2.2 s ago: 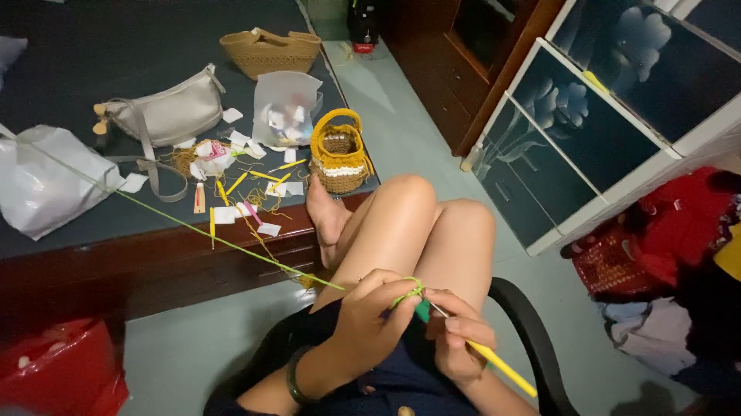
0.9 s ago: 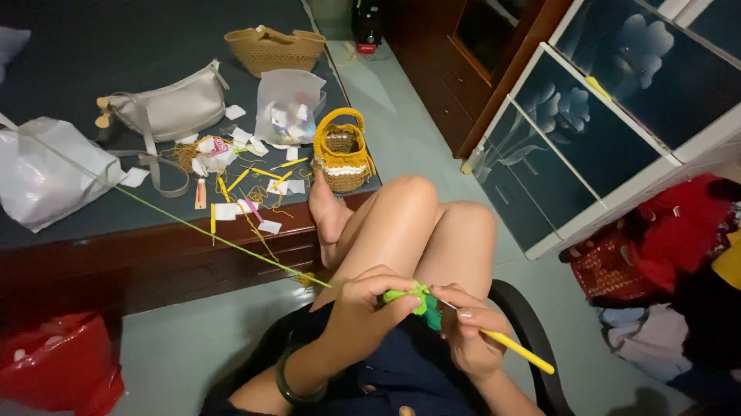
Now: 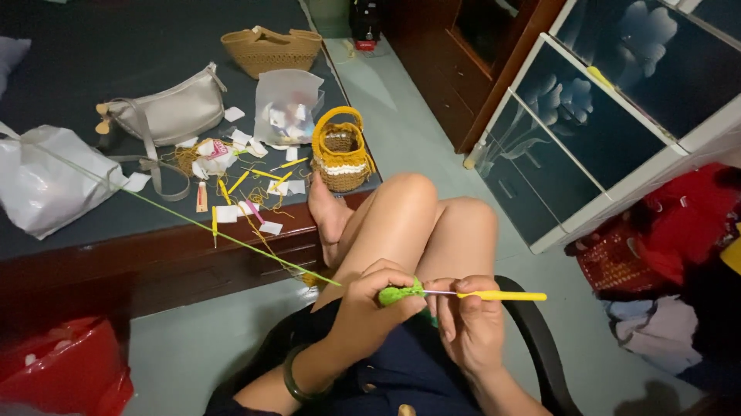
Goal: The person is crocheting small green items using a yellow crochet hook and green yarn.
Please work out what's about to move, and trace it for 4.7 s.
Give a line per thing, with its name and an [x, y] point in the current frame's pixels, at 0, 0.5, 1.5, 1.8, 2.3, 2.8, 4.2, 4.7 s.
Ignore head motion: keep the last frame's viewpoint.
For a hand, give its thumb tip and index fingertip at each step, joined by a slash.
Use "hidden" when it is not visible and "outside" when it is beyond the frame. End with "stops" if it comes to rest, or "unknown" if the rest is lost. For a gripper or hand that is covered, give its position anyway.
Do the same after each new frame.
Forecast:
yellow-handled crochet hook: [484, 296] [483, 297] [483, 331] [484, 315] [480, 292] [474, 306] [491, 329] [488, 343]
left hand: [421, 299]/[416, 292] [415, 307]/[405, 302] [427, 318]/[428, 315] [429, 322]/[422, 316] [417, 299]/[429, 294] [419, 310]/[425, 279] [412, 294]/[414, 289] [414, 295]/[412, 291]
right hand: [475, 298]/[461, 292] [471, 300]/[461, 295] [455, 325]/[443, 315] [462, 313]/[453, 301] [470, 295]/[457, 286] [457, 307]/[446, 295] [459, 321]/[453, 311] [462, 336]/[453, 325]

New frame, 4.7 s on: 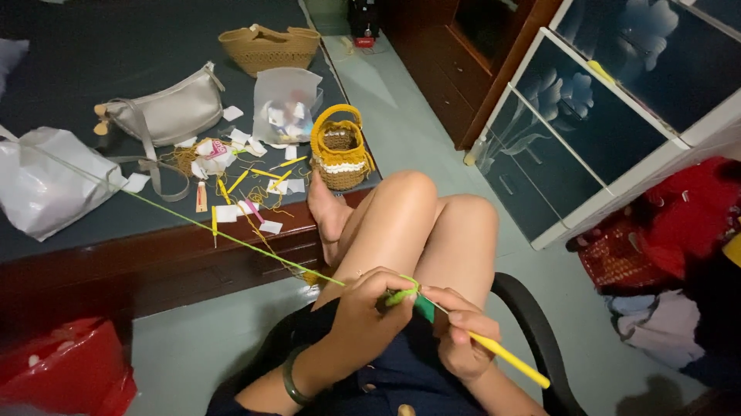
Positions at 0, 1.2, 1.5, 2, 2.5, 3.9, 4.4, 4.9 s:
yellow-handled crochet hook: [487, 342] [466, 364] [470, 368] [474, 354] [460, 370] [478, 307] [470, 293] [464, 277]
left hand: [413, 295]/[411, 291] [407, 295]/[406, 296] [408, 298]/[408, 291] [416, 300]/[413, 293] [409, 298]/[414, 286] [409, 296]/[406, 292] [411, 312]/[400, 312] [407, 312]/[411, 305]
right hand: [461, 335]/[452, 324] [438, 350]/[440, 330] [440, 352]/[444, 334] [446, 341]/[447, 324] [433, 345]/[435, 327] [463, 309]/[451, 304] [461, 298]/[455, 287] [462, 280]/[449, 282]

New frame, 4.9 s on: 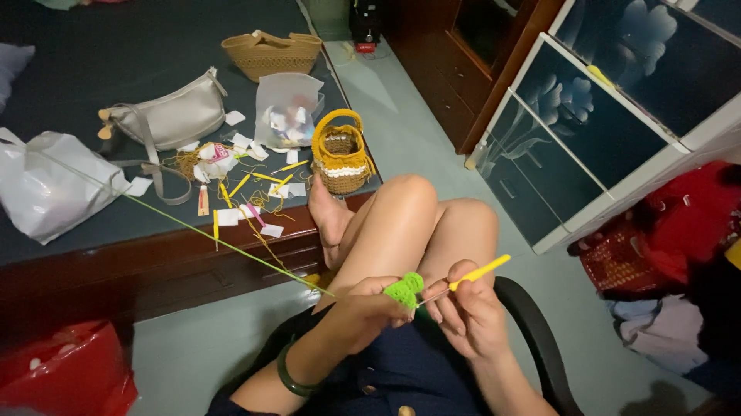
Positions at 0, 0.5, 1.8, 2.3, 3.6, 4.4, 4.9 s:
yellow-handled crochet hook: [465, 278] [470, 328] [480, 295] [488, 305] [487, 314] [487, 325] [463, 359]
left hand: [409, 314]/[413, 307] [426, 316]/[423, 303] [406, 295]/[416, 276] [402, 297]/[416, 281] [405, 291]/[405, 273] [405, 295]/[408, 278] [409, 294]/[401, 273]
right hand: [464, 282]/[451, 284] [448, 324]/[439, 311] [472, 299]/[459, 296] [471, 307]/[461, 303] [463, 315]/[457, 303] [464, 322]/[460, 313] [432, 341]/[439, 329]

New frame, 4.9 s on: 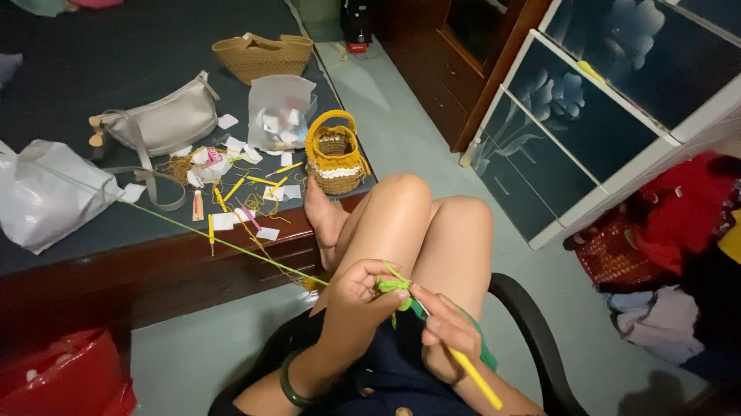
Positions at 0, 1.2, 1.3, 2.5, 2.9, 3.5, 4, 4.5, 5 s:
yellow-handled crochet hook: [460, 357] [482, 316] [482, 316] [474, 298] [476, 294] [475, 283] [479, 303] [483, 303] [470, 291]
light green crocheted piece with yarn: [395, 290] [398, 294] [397, 293] [392, 291] [392, 291] [393, 289] [396, 294] [414, 292] [408, 301]
left hand: [404, 294]/[397, 272] [403, 297]/[403, 273] [402, 297]/[401, 274] [409, 308]/[414, 280] [403, 312]/[420, 284] [402, 310]/[420, 279] [412, 305]/[411, 296] [419, 313]/[419, 299] [402, 293]/[412, 267]
right hand: [428, 340]/[435, 327] [461, 315]/[454, 308] [460, 315]/[454, 307] [457, 300]/[449, 296] [458, 301]/[449, 292] [462, 287]/[449, 283] [460, 304]/[451, 297] [461, 301]/[453, 295] [447, 289]/[439, 286]

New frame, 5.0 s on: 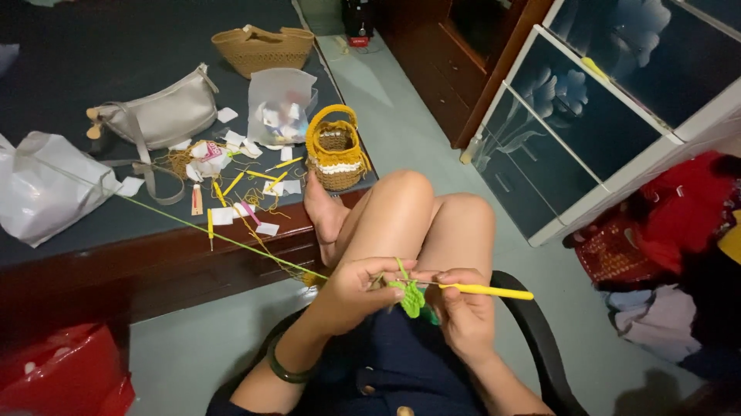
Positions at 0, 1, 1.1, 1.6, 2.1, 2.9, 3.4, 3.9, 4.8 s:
yellow-handled crochet hook: [472, 289] [470, 285] [472, 281] [470, 281] [465, 295] [459, 323] [456, 359] [459, 347] [469, 291]
light green crocheted piece with yarn: [410, 298] [402, 299] [402, 300] [401, 302] [400, 301] [397, 285] [418, 299] [413, 299] [401, 290]
left hand: [404, 291]/[414, 265] [385, 287]/[402, 277] [387, 285]/[403, 268] [383, 292]/[405, 273] [392, 291]/[403, 285] [398, 283]/[404, 262] [415, 302]/[416, 291] [411, 303]/[414, 259] [410, 302]/[415, 266]
right hand: [450, 287]/[441, 284] [446, 293]/[439, 287] [450, 288]/[442, 285] [451, 286]/[443, 284] [437, 298]/[431, 294] [425, 310]/[426, 303] [434, 334]/[430, 321] [434, 330]/[432, 321] [457, 293]/[448, 291]

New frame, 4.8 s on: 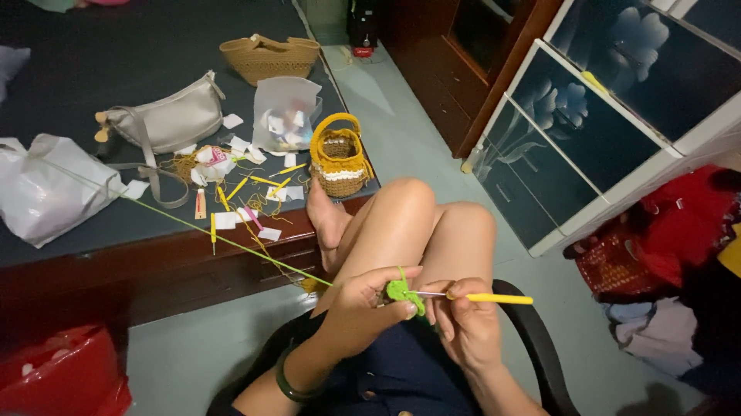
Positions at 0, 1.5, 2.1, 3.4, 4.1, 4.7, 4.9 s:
yellow-handled crochet hook: [472, 297] [469, 284] [471, 284] [468, 279] [461, 265] stops
light green crocheted piece with yarn: [404, 295] [400, 295] [399, 293] [420, 298] stops
left hand: [413, 307]/[419, 272] [401, 311]/[427, 283] [403, 310]/[425, 279] [410, 291]/[414, 269] [421, 302]/[417, 268] [421, 280]/[423, 271] [421, 287]/[419, 272]
right hand: [460, 299]/[452, 297] [460, 287]/[447, 285] [461, 286]/[447, 284] [449, 282]/[437, 280] [451, 268]/[439, 268] [446, 269]/[439, 271] [434, 269]/[429, 267]

